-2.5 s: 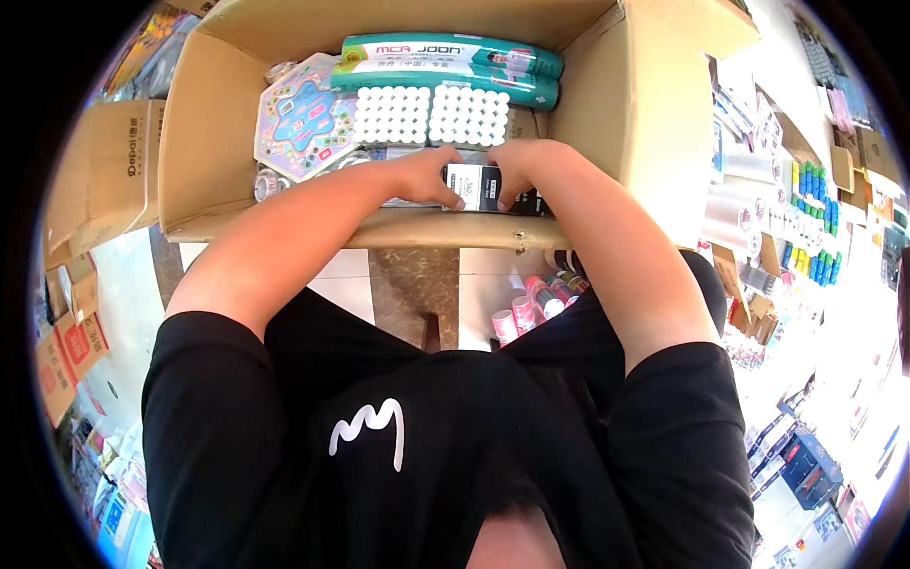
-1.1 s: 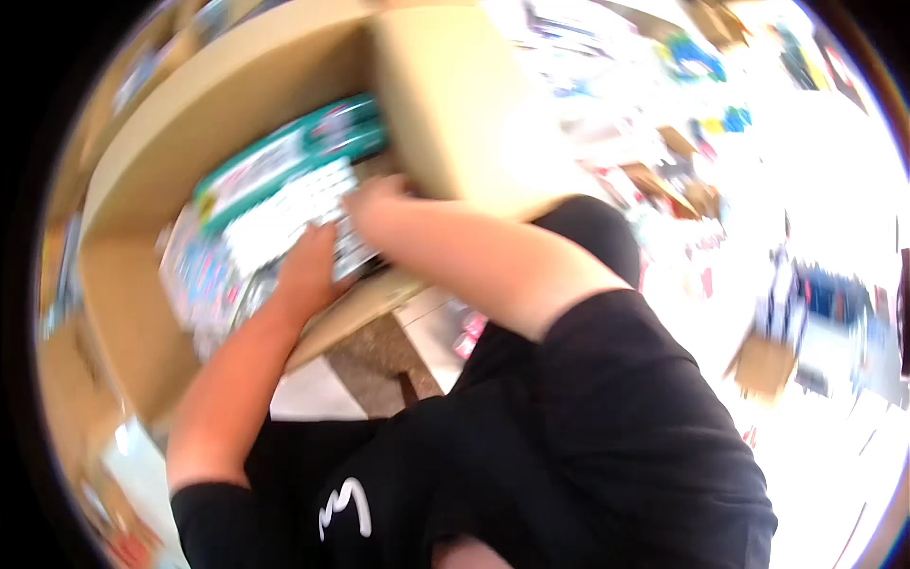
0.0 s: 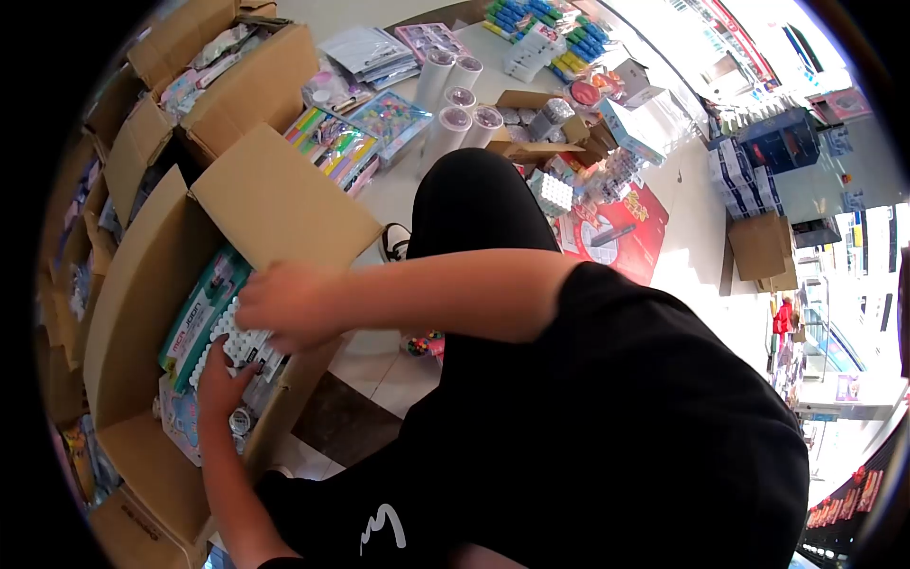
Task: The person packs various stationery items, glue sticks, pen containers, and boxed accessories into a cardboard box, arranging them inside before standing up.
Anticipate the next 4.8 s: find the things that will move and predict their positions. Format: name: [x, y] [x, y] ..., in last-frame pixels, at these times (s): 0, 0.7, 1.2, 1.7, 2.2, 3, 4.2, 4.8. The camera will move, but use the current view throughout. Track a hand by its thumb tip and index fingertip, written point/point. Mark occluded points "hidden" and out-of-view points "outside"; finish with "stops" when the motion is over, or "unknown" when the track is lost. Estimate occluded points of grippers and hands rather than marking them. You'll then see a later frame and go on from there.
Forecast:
bundle of small black-and-white boxes: [267, 360] [268, 351] [268, 344] [268, 344] [268, 344] [275, 318] [251, 299] [248, 275]
pack of white-capped green glue sticks: [552, 189] [535, 196] [530, 171] [153, 325] [201, 310] [136, 229] [144, 237] [150, 240]
left hand: [252, 370]/[222, 340] [284, 275]/[265, 282] [307, 279]/[289, 279] [272, 372]/[260, 353] [226, 372]/[199, 353] [280, 347]/[250, 320] [260, 289]/[235, 256] [263, 292]/[234, 262]
right hand: [277, 335]/[256, 320] [543, 216]/[553, 176] [523, 187]/[542, 159] [176, 329]/[156, 266] [202, 320]/[193, 254] [136, 199]/[160, 132] [136, 217]/[157, 149] [141, 207]/[169, 142]

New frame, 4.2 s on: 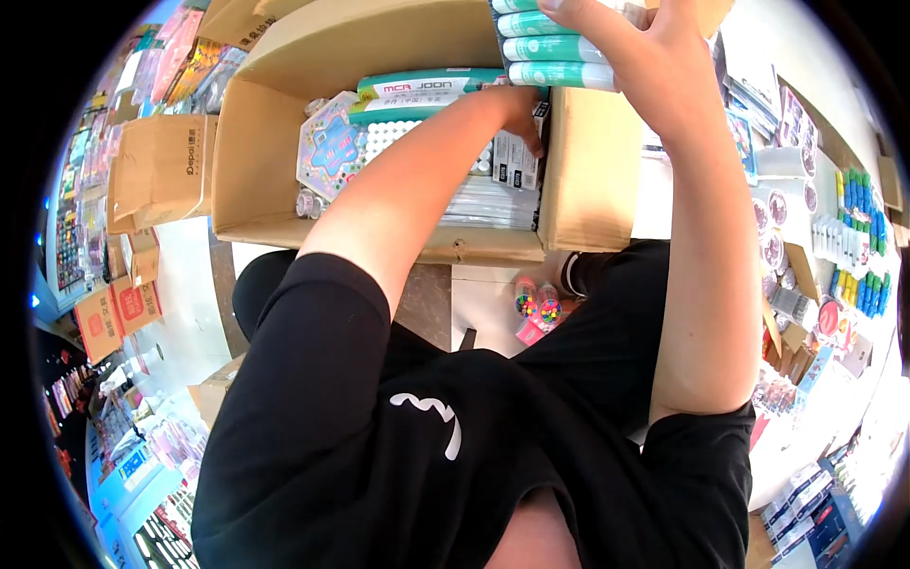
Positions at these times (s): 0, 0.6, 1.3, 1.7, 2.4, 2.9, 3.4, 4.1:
bundle of small black-and-white boxes: [518, 154] [539, 136] [532, 137] [509, 130] [509, 130] [509, 130] hidden hidden
pack of white-capped green glue sticks: [560, 37] [550, 39] [550, 48] [525, 47] [431, 136] [456, 131] hidden hidden
left hand: [533, 156]/[540, 105] [530, 158]/[536, 109] [527, 162]/[537, 109] [475, 162]/[487, 83] [420, 178]/[413, 131] [435, 166]/[420, 115] [659, 165]/[663, 103] [757, 322]/[763, 298]
right hand: outside outside [548, 12]/outside [514, 25]/outside [450, 169]/[425, 104] [780, 102]/[797, 78] [732, 322]/[742, 321] [709, 315]/[727, 350]

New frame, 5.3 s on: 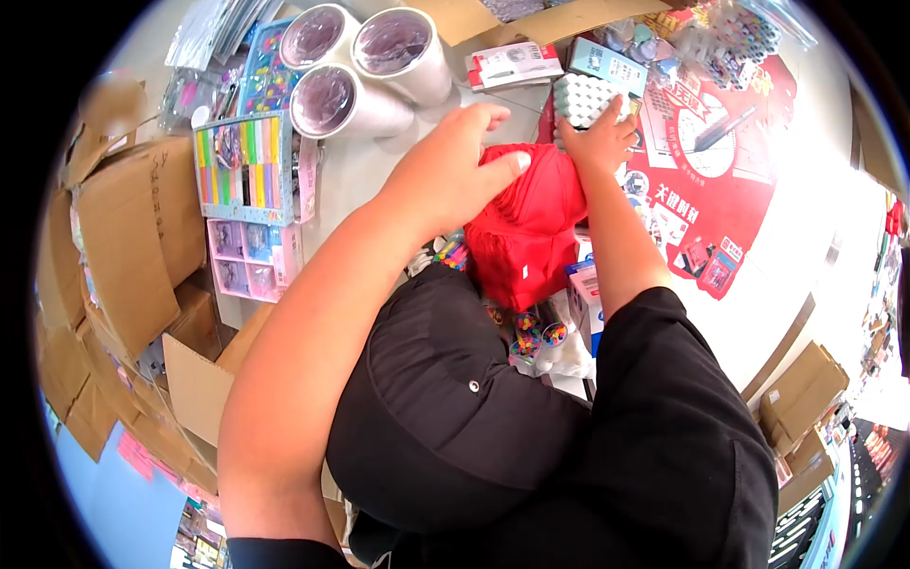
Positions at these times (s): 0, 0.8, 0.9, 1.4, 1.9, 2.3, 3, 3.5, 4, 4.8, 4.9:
pack of white-capped green glue sticks: [584, 102] [582, 97] [581, 98] [493, 148] [446, 148] [191, 447] [303, 517] [291, 516] [294, 466] [294, 455] [293, 456]
pack of white-capped green glue sticks: hidden hidden hidden hidden [566, 149] [503, 339] [291, 548] [293, 557] [301, 529] [274, 514] [278, 504]
left hand: [522, 164]/[499, 115] [520, 162]/[499, 112] [515, 160]/[492, 112] [475, 183]/[498, 74] [431, 196]/[447, 73] [241, 491]/[102, 483] [337, 540]/[274, 532] [312, 531]/[264, 523] [294, 472]/[282, 474] [280, 463]/[273, 457] [279, 464]/[273, 457]
right hand: [561, 121]/[624, 99] [548, 113]/[620, 101] [549, 113]/[614, 100] [501, 200]/[503, 83] [589, 176]/[577, 118] [518, 324]/[616, 79] [317, 539]/[234, 502] [312, 541]/[254, 536] [318, 506]/[281, 513] [294, 493]/[252, 499] [296, 484]/[254, 488]

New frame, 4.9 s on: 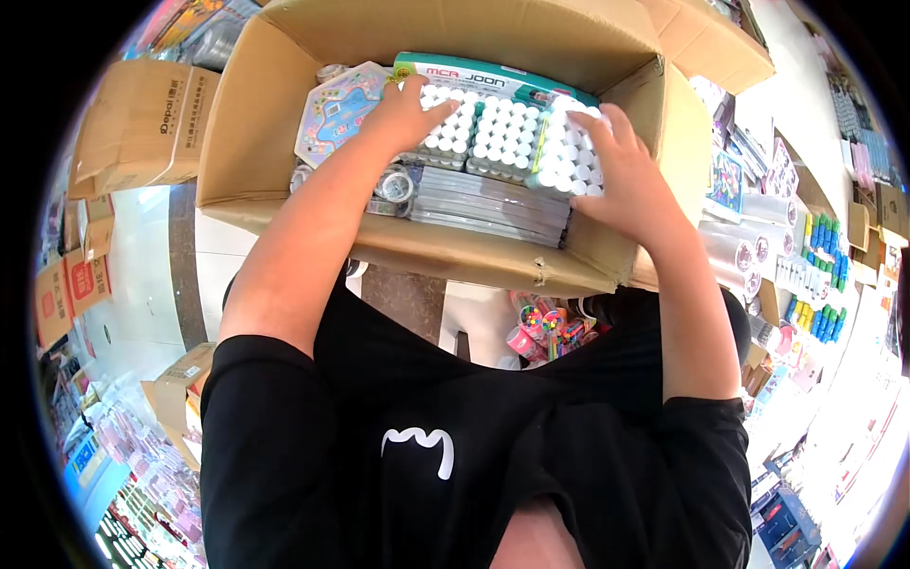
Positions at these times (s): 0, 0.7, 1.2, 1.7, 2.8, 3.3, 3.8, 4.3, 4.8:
pack of white-capped green glue sticks: [505, 138] [505, 138] [505, 138] [505, 138] [516, 133] [515, 135] [516, 135] [522, 138] [408, 130]
pack of white-capped green glue sticks: [441, 124] [446, 123] [441, 118] [438, 118] [452, 190] [458, 200] [471, 203] stops
pack of white-capped green glue sticks: [567, 149] [599, 126] [602, 125] [519, 210] [547, 217] stops
left hand: [457, 105]/[421, 82] [452, 151]/[451, 77] [463, 160]/[483, 92] [441, 157]/[484, 95] [439, 214]/[460, 154] [441, 204]/[428, 171] [433, 177]/[426, 164] [488, 161]/[523, 104] [388, 157]/[424, 96]
right hand: [585, 195]/[580, 110] [600, 139]/[636, 71] [594, 134]/[627, 72] [550, 236]/[507, 205] [533, 163]/[532, 156] [538, 164]/[541, 147] [544, 165]/[553, 130] [546, 179]/[548, 142] [543, 165]/[548, 131]

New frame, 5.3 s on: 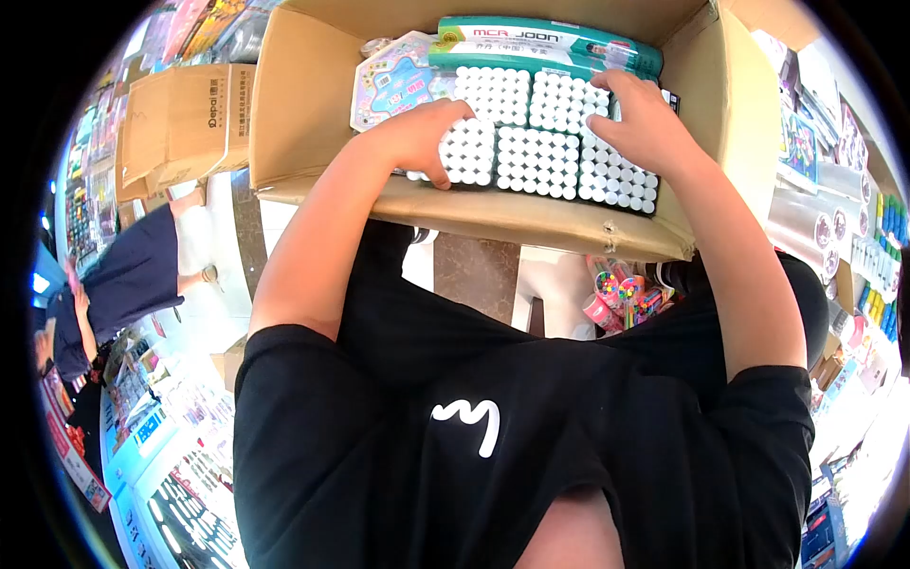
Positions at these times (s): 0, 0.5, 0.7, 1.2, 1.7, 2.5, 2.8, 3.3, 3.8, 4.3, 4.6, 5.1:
bunch of three white film rolls: [810, 223] [810, 223] [810, 223] [810, 223] [810, 223] [815, 238] [794, 215] [792, 215] [840, 237] hidden [253, 34] [337, 44]
left hand: [440, 179]/[472, 116] [455, 159]/[464, 121] [457, 159]/[454, 109] [456, 160]/[432, 144] [450, 156]/[433, 142] [508, 152]/[480, 116] [520, 161]/[503, 133] [528, 162]/[514, 140] [535, 164]/[527, 137] [560, 190]/[545, 164] [579, 253]/[565, 218] [588, 248]/[600, 212]
right hand: [600, 118]/[601, 82] [596, 120]/[597, 85] [593, 119]/[593, 86] outside [754, 553]/[755, 556] [838, 228]/[850, 214] [811, 224]/[827, 216] [813, 228]/[819, 218] [882, 268]/[886, 260] unknown

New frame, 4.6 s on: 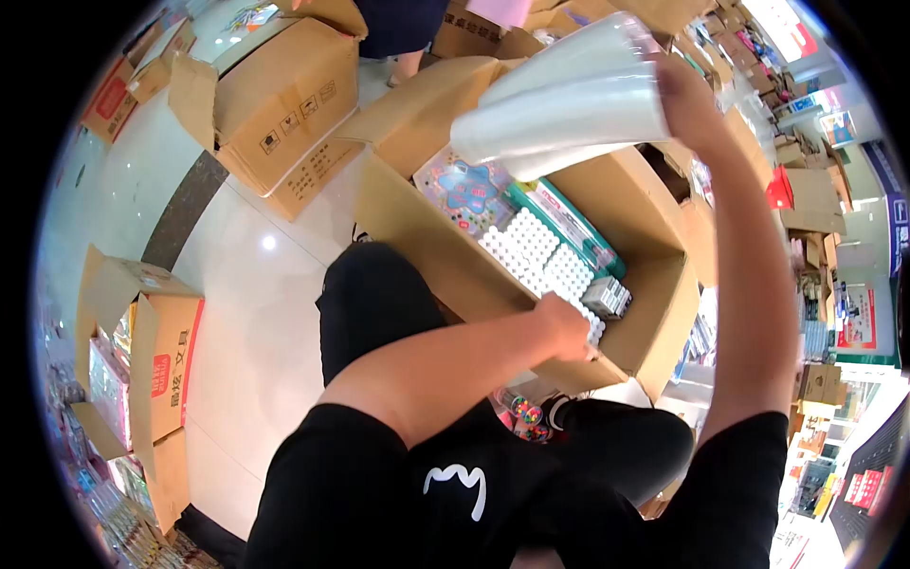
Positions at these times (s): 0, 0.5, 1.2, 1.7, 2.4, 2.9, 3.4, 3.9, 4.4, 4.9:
bunch of three white film rolls: [566, 102] [492, 126] stops
left hand: [578, 356]/[567, 335] [578, 357]/[585, 340] [561, 345]/[562, 333] [564, 356]/[564, 329] [567, 356]/[570, 327] [564, 356]/[571, 326] [566, 356]/[569, 326] stops
right hand: [632, 83]/[625, 66] [513, 100]/[523, 85] [601, 203]/[614, 184] [664, 336]/[673, 326] [657, 328]/[669, 316] [649, 325]/[668, 314] [641, 332]/[651, 322] [636, 333]/[635, 329] [636, 334]/[635, 334] [637, 334]/[635, 340]

